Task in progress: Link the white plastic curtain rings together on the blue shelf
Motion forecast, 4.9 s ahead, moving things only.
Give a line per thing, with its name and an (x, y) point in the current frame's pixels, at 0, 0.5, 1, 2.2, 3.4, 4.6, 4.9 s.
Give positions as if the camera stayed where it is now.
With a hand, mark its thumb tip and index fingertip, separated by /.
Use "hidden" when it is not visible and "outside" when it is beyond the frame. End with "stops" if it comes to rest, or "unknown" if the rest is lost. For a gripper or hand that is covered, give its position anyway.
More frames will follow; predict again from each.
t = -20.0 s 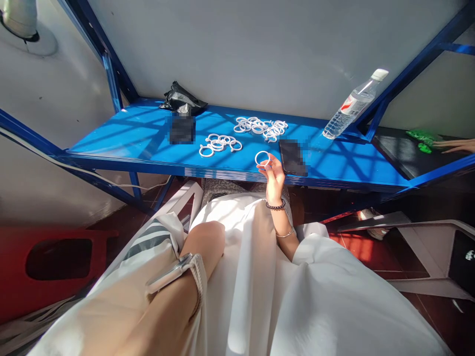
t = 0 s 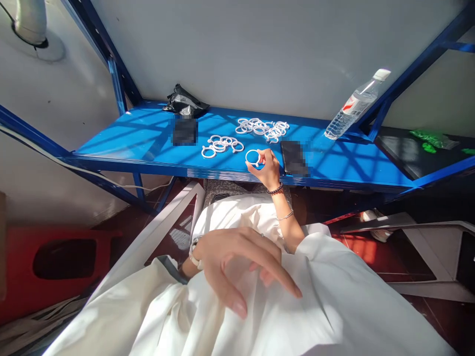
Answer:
left hand: (265, 333)/(290, 283) (301, 253)/(296, 262) (271, 163)/(270, 164) (248, 165)/(248, 152) stops
right hand: (246, 162)/(254, 156) (246, 162)/(254, 157) (248, 163)/(249, 154) (247, 163)/(244, 152) stops

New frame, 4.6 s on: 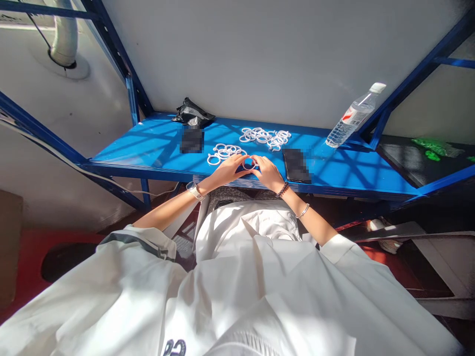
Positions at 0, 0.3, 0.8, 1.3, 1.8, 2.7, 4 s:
left hand: (251, 171)/(251, 158) (251, 171)/(251, 159) (251, 171)/(248, 161) (250, 166)/(247, 161) (251, 167)/(247, 160) (249, 166)/(249, 155) (245, 166)/(246, 167)
right hand: (250, 169)/(247, 160) (250, 169)/(247, 160) (248, 169)/(245, 158) (250, 164)/(247, 158) stops

